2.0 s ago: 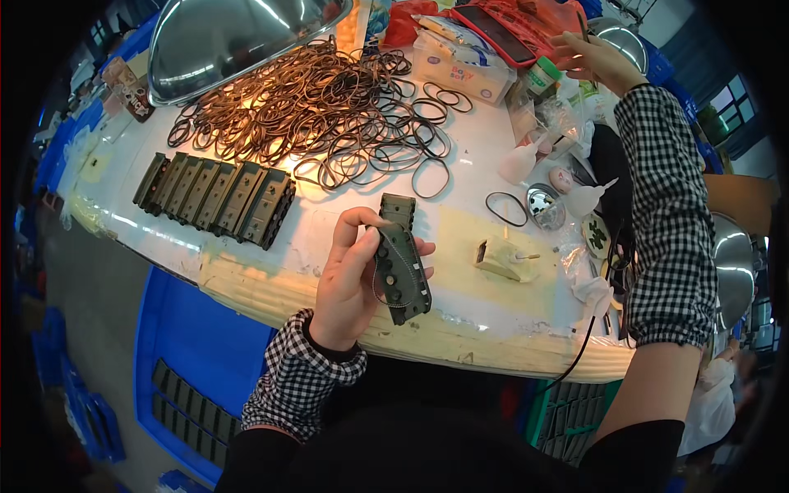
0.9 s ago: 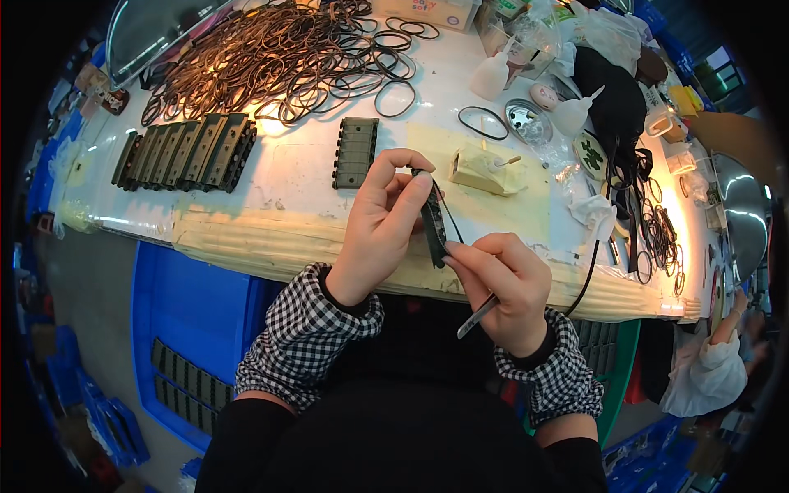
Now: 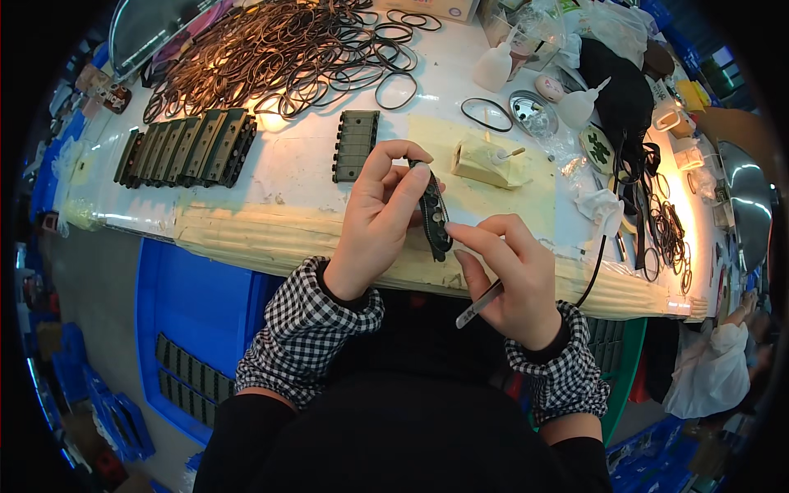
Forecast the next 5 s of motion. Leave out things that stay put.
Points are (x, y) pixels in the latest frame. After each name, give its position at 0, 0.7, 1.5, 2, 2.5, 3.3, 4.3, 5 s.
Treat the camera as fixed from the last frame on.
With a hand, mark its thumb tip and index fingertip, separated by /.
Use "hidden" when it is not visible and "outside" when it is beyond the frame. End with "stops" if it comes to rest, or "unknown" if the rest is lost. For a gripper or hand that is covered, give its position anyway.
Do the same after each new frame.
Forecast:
metal tweezers: (486, 298) (484, 295) (488, 282) (467, 290) (486, 294) (471, 299) (489, 330) (495, 238)
right hand: (461, 261)/(457, 235) (456, 261)/(453, 237) (448, 262)/(458, 249) (453, 246)/(461, 234) (452, 248)/(460, 236) (456, 263)/(458, 254) (469, 269)/(472, 254) (455, 235)/(454, 253)

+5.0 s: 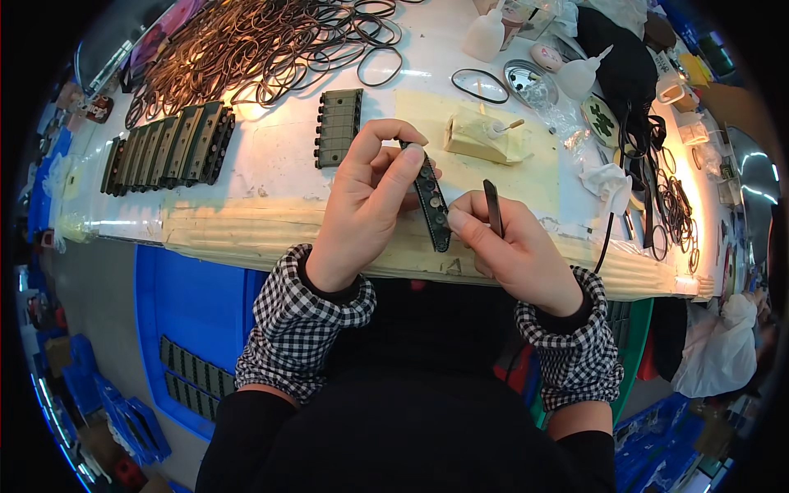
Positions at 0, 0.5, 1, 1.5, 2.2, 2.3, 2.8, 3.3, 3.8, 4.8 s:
dark green toy tank chassis: (430, 200) (426, 202) (427, 201) (428, 208) (424, 200) (424, 200) (428, 205) (430, 242) (421, 268) (433, 226)
black rubber track band: (439, 197) (436, 199) (437, 199) (439, 205) (433, 198) (434, 198) (437, 203) (440, 243) (432, 276) (435, 233)
metal tweezers: (496, 219) (506, 226) (488, 232) (489, 233) (497, 255) (510, 248) (504, 253) (540, 227) (528, 221) (518, 231)
left hand: (415, 151)/(419, 138) (406, 155)/(416, 139) (404, 154)/(415, 140) (407, 158)/(417, 144) (398, 152)/(406, 135) (396, 151)/(405, 135) (408, 165)/(413, 139) (438, 219)/(444, 179) (442, 250)/(444, 231) (435, 234)/(439, 207)
right hand: (452, 218)/(452, 238) (450, 229)/(447, 244) (448, 231)/(447, 248) (450, 229)/(445, 246) (442, 262)/(441, 265) (451, 254)/(446, 258) (450, 253)/(443, 257) (481, 212)/(460, 176) (469, 249)/(467, 230) (462, 231)/(463, 212)

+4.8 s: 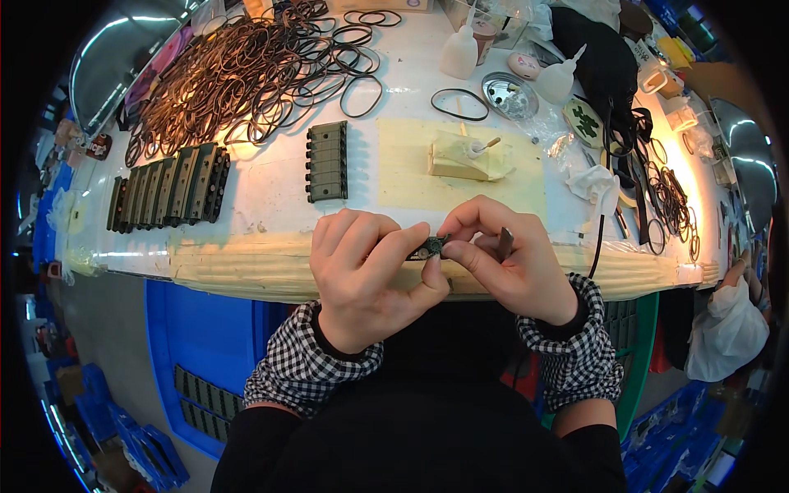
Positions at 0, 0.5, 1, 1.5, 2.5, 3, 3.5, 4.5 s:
dark green toy tank chassis: (422, 250) (426, 235) (426, 236) (426, 236) (426, 235) (411, 220) (418, 201) (421, 206)
black rubber track band: (424, 256) (426, 243) (426, 243) (425, 244) (425, 243) (412, 227) (417, 209) (421, 213)
metal tweezers: (504, 246) (530, 272) (507, 273) (508, 282) (510, 265) (583, 216) (536, 176) (521, 175)
glue needle with wooden handle: (489, 144) (489, 144) (489, 144) (489, 144) (489, 144) (489, 144) (489, 146) (464, 173)
left hand: (424, 257)/(424, 232) (426, 248)/(417, 225) (428, 249)/(417, 225) (426, 247)/(417, 226) (427, 247)/(416, 223) (411, 230)/(402, 209) (419, 210)/(410, 190) (417, 219)/(412, 192)
right hand: (450, 252)/(449, 234) (517, 274)/(492, 245) (464, 271)/(466, 239) (458, 282)/(457, 252) (465, 265)/(464, 239) (565, 200)/(548, 184) (501, 151)/(505, 137) (486, 153)/(475, 161)

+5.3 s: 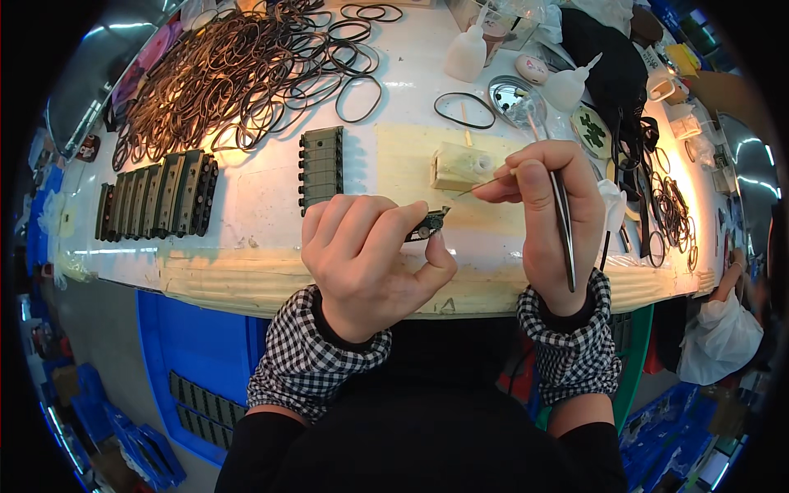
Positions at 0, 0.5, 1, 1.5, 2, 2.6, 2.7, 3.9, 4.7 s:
dark green toy tank chassis: (425, 226) (414, 229) (410, 231) (409, 225) (417, 222) (424, 228) (428, 231) (441, 237) (438, 240)
black rubber track band: (425, 233) (398, 219) (393, 216) (390, 213) (416, 231) (424, 237) (427, 240) hidden hidden
metal tweezers: (557, 201) (575, 197) (533, 219) (563, 206) (527, 185) (497, 229) (499, 229) (546, 261) (545, 265)
glue needle with wooden handle: (488, 181) (520, 166) (465, 206) (495, 179) (496, 158) stops
left hand: (426, 237)/(417, 212) (409, 234)/(402, 214) (398, 224)/(398, 211) (402, 228)/(394, 209) (408, 234)/(410, 206) (414, 240)/(415, 213) (418, 241)/(420, 214) (433, 247)/(433, 225) (436, 253)/(443, 242)
right hand: (521, 162)/(512, 163) (528, 166)/(541, 158) (478, 196)/(478, 190) (524, 167)/(514, 165) (502, 163)/(507, 149) (459, 228)/(458, 203) (460, 231)/(463, 207) (478, 259)/(483, 237) (481, 269)/(489, 249)

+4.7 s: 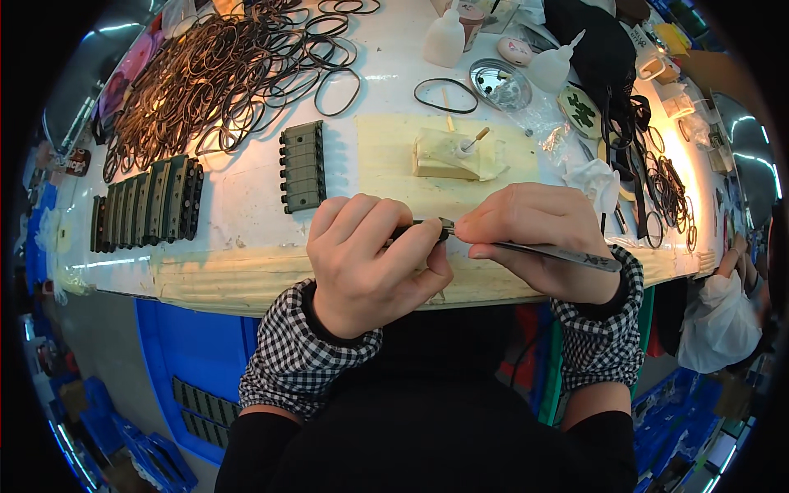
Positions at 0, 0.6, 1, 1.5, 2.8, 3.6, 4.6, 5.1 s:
dark green toy tank chassis: (425, 229) (431, 226) (427, 227) (433, 237) (418, 246) (426, 233) (393, 214) (409, 223)
black rubber track band: hidden hidden (427, 235) (433, 241) (418, 243) (425, 214) (425, 205) (434, 206)
metal tweezers: (536, 249) (564, 273) (504, 246) (500, 244) (505, 244) (555, 234) (503, 244) (488, 240)
left hand: (424, 242)/(429, 230) (424, 239)/(424, 226) (413, 241)/(416, 222) (416, 251)/(420, 233) (418, 261)/(421, 246) (392, 243)/(373, 205) (395, 226)/(398, 205) (381, 194)/(387, 154)
right hand: (470, 256)/(476, 235) (495, 279)/(498, 244) (462, 237)/(466, 221) (456, 244)/(467, 229) (454, 258)/(466, 244) (503, 251)/(521, 230) (426, 230)/(453, 222) (420, 259)/(452, 234)

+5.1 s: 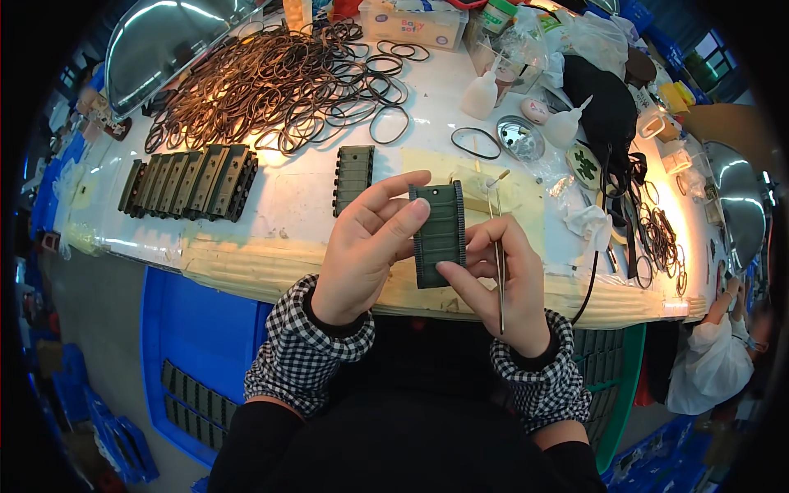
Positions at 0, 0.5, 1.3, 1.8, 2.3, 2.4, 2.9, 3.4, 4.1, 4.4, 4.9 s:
dark green toy tank chassis: (439, 235) (440, 241) (435, 260) (297, 248) (257, 229) (255, 228) (166, 197) (140, 177) stops
black rubber track band: (460, 224) (462, 226) (457, 241) (308, 244) (276, 233) (276, 229) hidden hidden hidden hidden hidden
metal tweezers: (499, 256) (513, 259) (509, 260) (515, 277) (497, 275) (492, 276) (491, 275) (489, 267) (487, 272) stops
left hand: (422, 208)/(427, 180) (419, 220)/(422, 175) (401, 214)/(426, 198) (284, 273)/(282, 249) (239, 267)/(253, 235) (259, 251)/(253, 214) (180, 203)/(159, 176) (146, 180)/(136, 173) (149, 173)/(141, 170) (222, 196)/(209, 159) (252, 205)/(226, 172)
right hand: (444, 266)/(471, 249) (456, 257)/(479, 240) (456, 267)/(473, 249) (459, 295)/(483, 280) (454, 292)/(469, 279) (448, 292)/(464, 279) (453, 287)/(468, 278) (453, 282)/(468, 274) stops

